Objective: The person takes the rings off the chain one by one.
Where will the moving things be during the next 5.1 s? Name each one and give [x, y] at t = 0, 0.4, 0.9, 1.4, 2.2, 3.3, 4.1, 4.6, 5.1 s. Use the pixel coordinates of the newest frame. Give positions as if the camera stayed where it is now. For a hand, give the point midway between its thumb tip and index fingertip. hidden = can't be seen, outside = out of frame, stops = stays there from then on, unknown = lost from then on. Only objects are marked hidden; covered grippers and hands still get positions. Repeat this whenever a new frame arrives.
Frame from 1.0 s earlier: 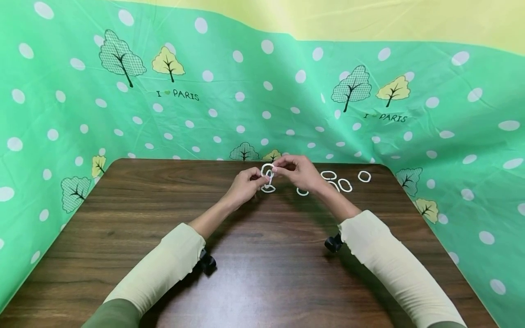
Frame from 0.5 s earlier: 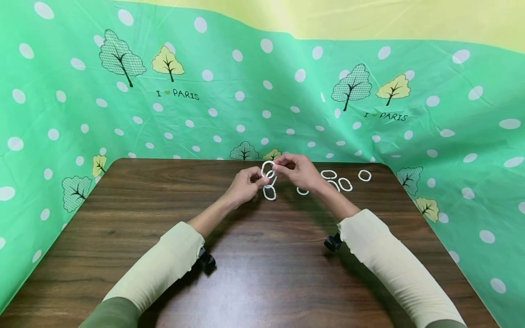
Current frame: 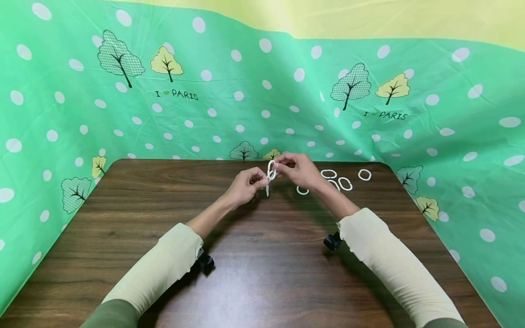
white plastic chain ring: [272, 169] [273, 168] [282, 165] [285, 174] [285, 184] stops
right hand: [281, 166] [284, 165] [295, 162] [297, 171] [297, 181] [284, 166] [282, 170] [282, 168] [283, 166]

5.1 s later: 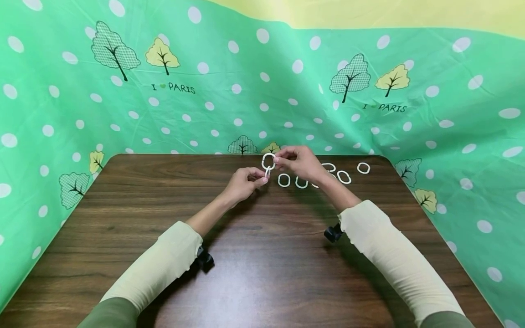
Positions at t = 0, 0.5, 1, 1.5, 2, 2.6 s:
white plastic chain ring: [268, 161] [269, 164] [266, 166] [268, 163] [274, 159] [289, 167]
right hand: [282, 160] [281, 163] [280, 165] [280, 162] [286, 158] [301, 163]

